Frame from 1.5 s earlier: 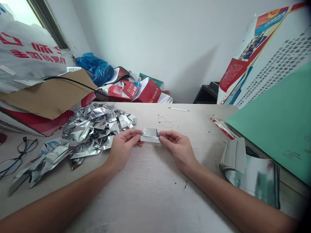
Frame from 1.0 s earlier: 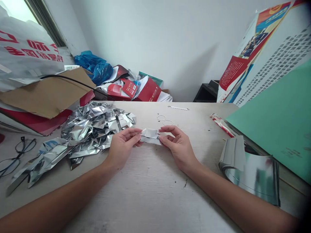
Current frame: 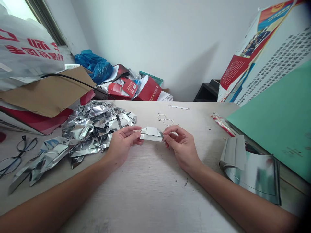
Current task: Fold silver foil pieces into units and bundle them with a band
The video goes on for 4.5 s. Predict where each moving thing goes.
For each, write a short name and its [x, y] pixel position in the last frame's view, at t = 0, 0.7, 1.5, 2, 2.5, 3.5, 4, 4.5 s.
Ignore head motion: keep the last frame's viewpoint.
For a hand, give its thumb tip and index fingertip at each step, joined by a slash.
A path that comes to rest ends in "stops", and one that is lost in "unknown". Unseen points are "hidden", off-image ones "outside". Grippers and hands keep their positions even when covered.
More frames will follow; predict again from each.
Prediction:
left hand: [143, 132]/[141, 129] [142, 135]/[143, 130] [143, 132]/[142, 131] [144, 133]/[140, 125] [147, 137]/[145, 136] [150, 141]/[145, 144] [151, 143]/[146, 148] [150, 144]/[152, 139]
right hand: [163, 134]/[165, 135] [162, 141]/[161, 133] [162, 133]/[162, 129] [163, 133]/[168, 120] [158, 136]/[159, 126] [156, 140]/[155, 133] [157, 139]/[154, 136] [160, 134]/[160, 133]

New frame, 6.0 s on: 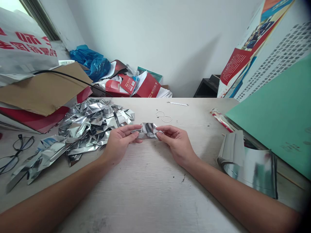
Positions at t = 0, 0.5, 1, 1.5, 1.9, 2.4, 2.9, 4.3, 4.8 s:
folded silver foil piece: [148, 131] [149, 131] [149, 131] [147, 133] [147, 143] [146, 142] [147, 144] [147, 152] [146, 149]
left hand: [141, 133]/[142, 127] [141, 133]/[142, 127] [142, 134]/[143, 127] [139, 128]/[140, 128] [141, 138]/[145, 137] [143, 145]/[147, 144] [143, 143]/[146, 144] [133, 163]/[143, 161] [137, 161]/[144, 157]
right hand: [156, 134]/[156, 129] [157, 133]/[157, 128] [159, 136]/[156, 129] [159, 133]/[153, 132] [154, 146]/[148, 146] [152, 150]/[149, 152] [152, 147]/[151, 150] [163, 162]/[156, 161] [160, 161]/[154, 157]

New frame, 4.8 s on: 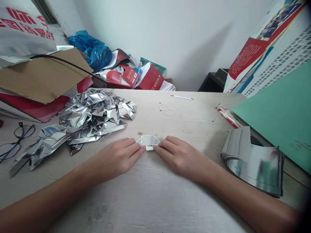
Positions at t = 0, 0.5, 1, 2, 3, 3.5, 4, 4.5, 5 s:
folded silver foil piece: [148, 142] [148, 141] [149, 140] [149, 140] [144, 144] [151, 165] [151, 160] [139, 142] [128, 125]
folded silver foil piece: [111, 129] [111, 129] [111, 129] [111, 129] [111, 129] [108, 127] [126, 123] [151, 124] [149, 127]
left hand: [138, 153]/[146, 150] [140, 142]/[144, 143] [140, 141]/[142, 145] [130, 152]/[134, 156] [148, 146]/[142, 152] [149, 170]/[147, 170] [150, 165]/[139, 168] unknown
right hand: [161, 153]/[155, 150] [157, 143]/[154, 143] [159, 143]/[159, 148] [167, 149]/[166, 153] [155, 140]/[154, 138] [124, 124]/[124, 124] [142, 123]/[143, 124] [165, 123]/[162, 122] [164, 131]/[162, 130]

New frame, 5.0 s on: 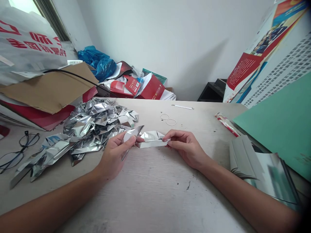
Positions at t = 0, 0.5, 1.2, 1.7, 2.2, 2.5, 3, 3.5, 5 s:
folded silver foil piece: [131, 136] [132, 136] [134, 135] [141, 147] [144, 154] [145, 158] [143, 154] [140, 146] [145, 148]
folded silver foil piece: [152, 139] [150, 137] [151, 136] [153, 139] [150, 151] [148, 156] [147, 153] [145, 144] [150, 146]
folded silver foil piece: hidden hidden hidden [128, 133] [128, 133] [128, 133] [132, 132] [140, 136] [157, 136]
left hand: [137, 136]/[141, 139] [137, 136]/[141, 138] [140, 141]/[138, 138] [146, 149]/[149, 144] [147, 154]/[146, 155] [147, 157]/[143, 160] [144, 151]/[147, 154] [143, 147]/[145, 147] [146, 151]/[149, 149]
right hand: [166, 142]/[164, 141] [164, 139]/[162, 139] [163, 138]/[162, 131] [161, 139]/[159, 137] [157, 151]/[154, 149] [152, 159]/[152, 156] [154, 155]/[150, 154] [158, 144]/[155, 139] [166, 139]/[162, 131]

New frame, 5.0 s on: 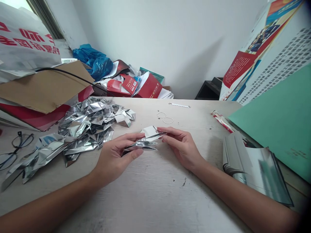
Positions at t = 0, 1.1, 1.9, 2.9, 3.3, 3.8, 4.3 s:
folded silver foil piece: [141, 146] [137, 145] [142, 146] [138, 150] [137, 149] [144, 157] [140, 153]
folded silver foil piece: [145, 144] [142, 142] [146, 144] [140, 148] [141, 147] [147, 155] [144, 152]
folded silver foil piece: [152, 134] [148, 134] [151, 138] [152, 139] [156, 141] [154, 145] [152, 146]
left hand: [142, 149]/[145, 147] [137, 146]/[142, 144] [141, 149]/[149, 138] [140, 153]/[145, 143] [139, 152]/[146, 144] [142, 159]/[151, 154] [143, 155]/[146, 149]
right hand: [162, 137]/[158, 129] [161, 134]/[156, 132] [157, 137]/[158, 136] [159, 137]/[158, 131] [162, 138]/[159, 134] [160, 143]/[154, 141] [158, 148]/[153, 150]

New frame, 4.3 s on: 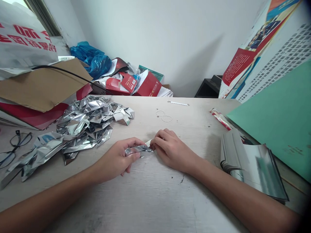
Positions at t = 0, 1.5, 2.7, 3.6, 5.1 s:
folded silver foil piece: [139, 151] [144, 163] [136, 156] [133, 138] [135, 162]
folded silver foil piece: [143, 150] [148, 159] [142, 150] [141, 155] [143, 148]
folded silver foil piece: [150, 144] [147, 145] [144, 141] [151, 141] [150, 170]
left hand: [142, 153]/[145, 147] [146, 158]/[145, 163] [143, 145]/[136, 155] [138, 137]/[147, 144] [145, 168]/[144, 171]
right hand: [157, 146]/[152, 148] [151, 148]/[155, 149] [150, 155]/[149, 143] [151, 145]/[146, 141] [152, 152]/[150, 152]

